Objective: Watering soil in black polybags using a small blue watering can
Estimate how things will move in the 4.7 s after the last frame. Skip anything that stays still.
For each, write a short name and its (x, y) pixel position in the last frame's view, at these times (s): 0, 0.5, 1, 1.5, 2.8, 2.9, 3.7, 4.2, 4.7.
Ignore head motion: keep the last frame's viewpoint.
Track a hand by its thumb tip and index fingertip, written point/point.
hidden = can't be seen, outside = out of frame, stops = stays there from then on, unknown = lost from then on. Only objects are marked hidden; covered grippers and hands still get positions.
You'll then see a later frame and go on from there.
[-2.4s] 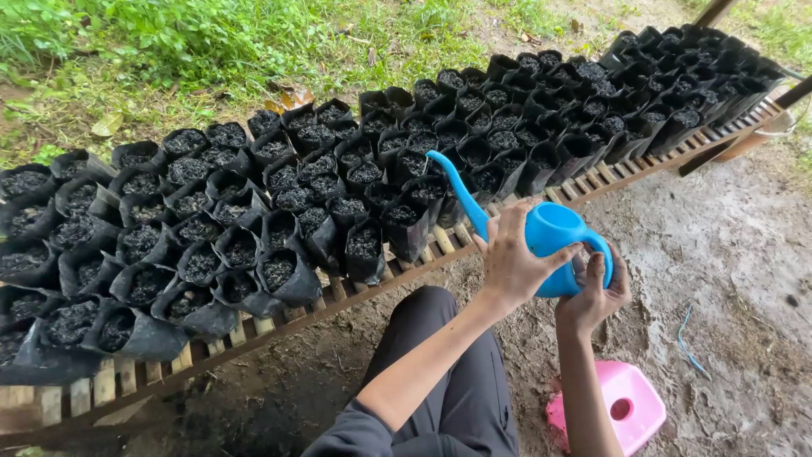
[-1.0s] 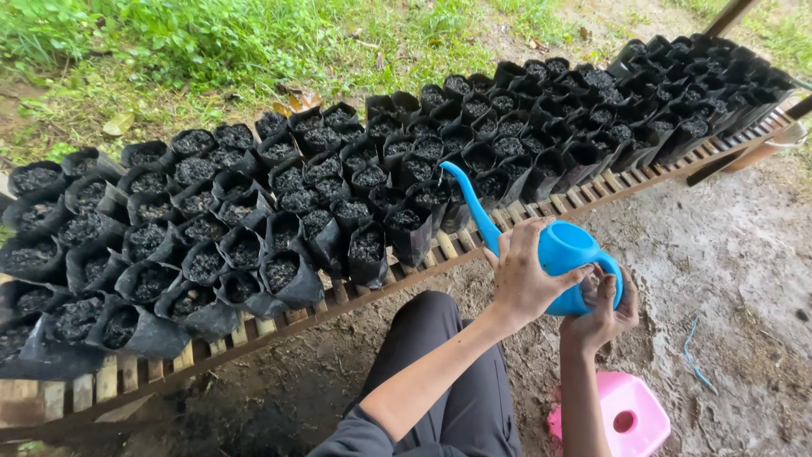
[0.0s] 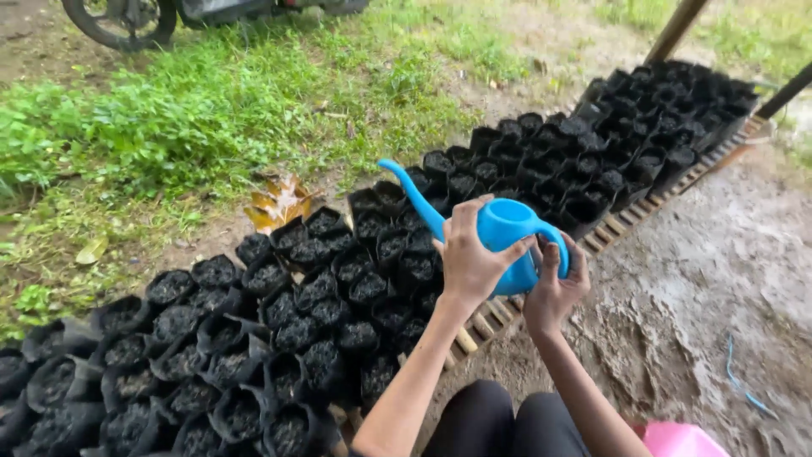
small blue watering can: (501, 246) (518, 220) (550, 199) (565, 186) (577, 166) (584, 171) (606, 178) (576, 160) (564, 151)
left hand: (531, 242)/(491, 199) (550, 213)/(503, 177) (581, 184)/(530, 157) (603, 167)/(544, 150) (611, 145)/(554, 125) (620, 150)/(564, 131) (635, 153)/(574, 136) (601, 132)/(545, 121) (596, 124)/(539, 113)
right hand: (552, 243)/(556, 234) (560, 214)/(561, 212) (596, 184)/(587, 182) (601, 166)/(592, 166) (614, 143)/(605, 144) (616, 149)/(609, 148) (652, 150)/(635, 148) (614, 130)/(605, 130) (593, 125)/(587, 125)

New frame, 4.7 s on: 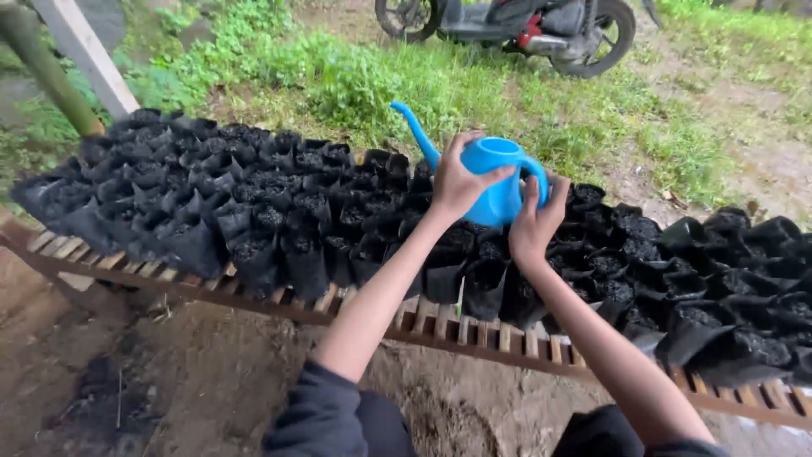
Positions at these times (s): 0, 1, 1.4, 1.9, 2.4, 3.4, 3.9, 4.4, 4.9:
small blue watering can: (487, 183) (501, 201) (488, 200) (487, 201) (487, 202) (493, 205) (497, 222) (503, 228) (501, 228)
left hand: (515, 164)/(483, 133) (519, 177)/(505, 150) (499, 162)/(492, 155) (497, 162)/(488, 159) (496, 162)/(488, 160) (505, 166)/(495, 164) (510, 184)/(495, 178) stops
right hand: (535, 176)/(539, 178) (537, 193)/(545, 194) (526, 191)/(529, 195) (525, 190)/(530, 192) (523, 188)/(530, 193) (532, 193)/(536, 197) (540, 211)/(543, 213) (547, 216)/(550, 217) (545, 215)/(547, 216)

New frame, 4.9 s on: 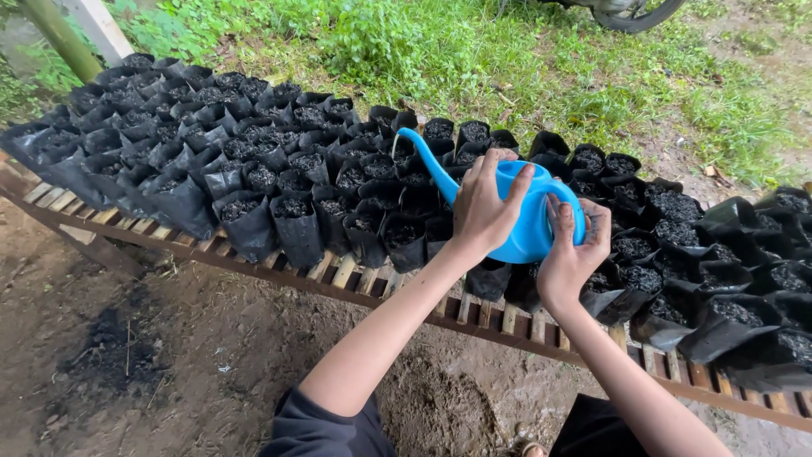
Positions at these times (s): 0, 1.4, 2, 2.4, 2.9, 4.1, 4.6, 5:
small blue watering can: (515, 213) (510, 222) (495, 220) stops
left hand: (533, 167)/(515, 160) (527, 179)/(507, 165) (505, 175)/(480, 164) (495, 179)/(471, 166) (489, 180)/(470, 167) (493, 175)/(476, 164) (495, 178)/(475, 164) (496, 186)/(477, 170)
right hand: (570, 203)/(572, 204) (575, 209)/(572, 212) (556, 206)/(555, 209) (544, 211)/(543, 212) (546, 208)/(547, 211) (550, 203)/(550, 208) stops

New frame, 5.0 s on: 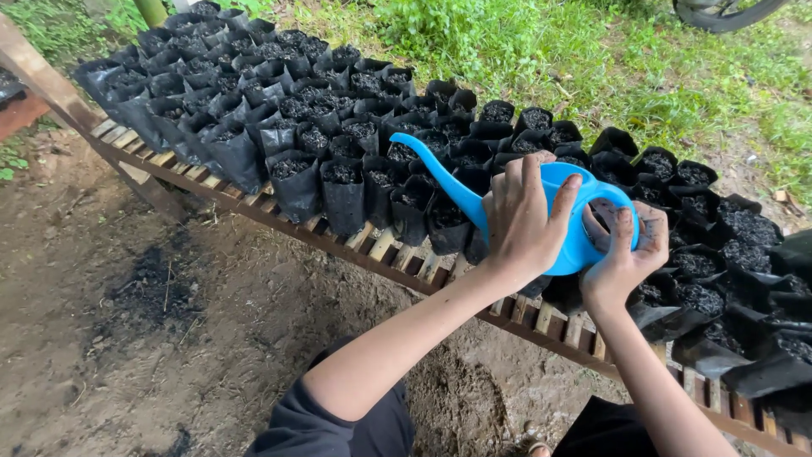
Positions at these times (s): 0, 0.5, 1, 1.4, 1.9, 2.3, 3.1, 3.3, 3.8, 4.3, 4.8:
small blue watering can: (554, 220) (556, 222) (558, 222) (568, 223) (569, 225) (576, 216) (611, 197) (614, 202) (632, 212) (635, 213) (621, 207)
left hand: (574, 179)/(550, 159) (572, 185)/(551, 166) (578, 181)/(554, 164) (588, 177)/(565, 162) (589, 178)/(570, 165) (607, 161)/(579, 150) (658, 145)/(634, 136) (657, 150)/(633, 143) (685, 158)/(654, 143) (680, 161)/(649, 146) (666, 158)/(624, 138)
right hand: (628, 210)/(625, 215) (629, 211)/(626, 215) (633, 208)/(626, 216) (646, 208)/(637, 219) (647, 210)/(638, 218) (655, 209)/(644, 216) (681, 203)/(683, 212) (683, 208)/(685, 215) (710, 220)/(707, 225) (710, 220)/(707, 222) (692, 211)/(691, 217)

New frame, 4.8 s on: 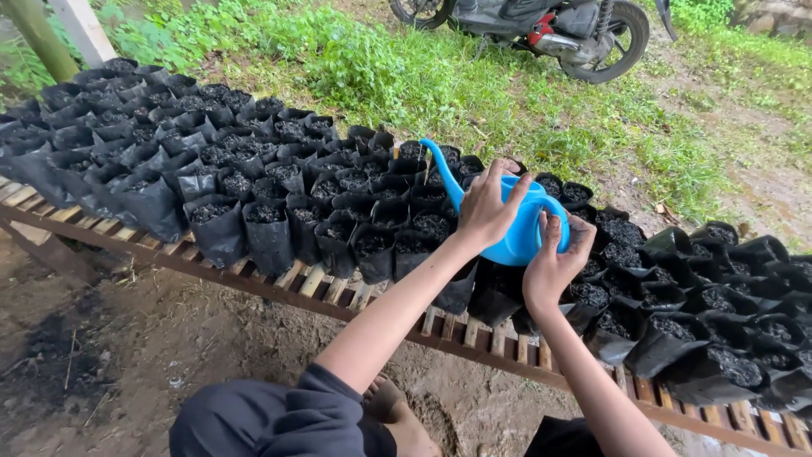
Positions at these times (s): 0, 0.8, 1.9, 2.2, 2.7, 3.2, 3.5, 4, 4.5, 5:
small blue watering can: (509, 220) (504, 223) (500, 217) (500, 217) (499, 231) (502, 234) (502, 239) (506, 245) stops
left hand: (530, 176)/(504, 164) (524, 176)/(512, 174) (517, 170)/(507, 167) (519, 172)/(503, 164) (514, 186)/(498, 181) (516, 189)/(503, 183) (517, 197)/(500, 189) (515, 200)/(504, 195) stops
right hand: (559, 217)/(562, 223) (553, 223)/(556, 225) (548, 213)/(550, 220) (551, 216)/(553, 220) (549, 230)/(552, 234) (554, 236)/(556, 238) (559, 241)/(559, 241) (567, 244)/(564, 245) stops

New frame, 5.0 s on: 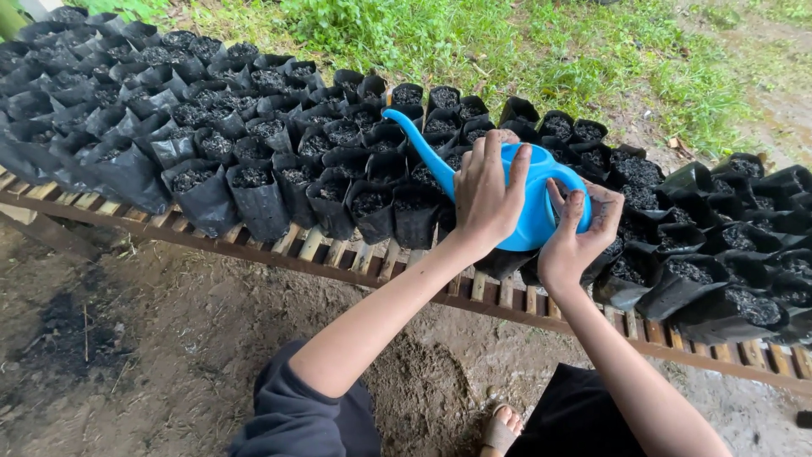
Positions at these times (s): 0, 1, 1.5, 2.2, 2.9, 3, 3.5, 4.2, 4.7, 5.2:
small blue watering can: (519, 198) (529, 204) (535, 209) (544, 217) (558, 225) (559, 224) (561, 216) (547, 178) (537, 168) (537, 169)
left hand: (526, 146)/(515, 144) (532, 157)/(520, 143) (542, 164)/(528, 150) (566, 181)/(542, 161) (588, 199)/(556, 176) (589, 201)/(558, 174) (588, 179)/(554, 158) (591, 128)/(565, 98) (573, 119)/(552, 97) (573, 116)/(547, 97)
right hand: (583, 192)/(579, 192) (602, 195)/(597, 198) (612, 199)/(605, 201) (625, 205)/(620, 212) (648, 205)/(637, 217) (648, 204)/(639, 216) (646, 200)/(638, 216) (612, 185)/(605, 194) (594, 170)/(590, 181) (589, 169)/(586, 182)

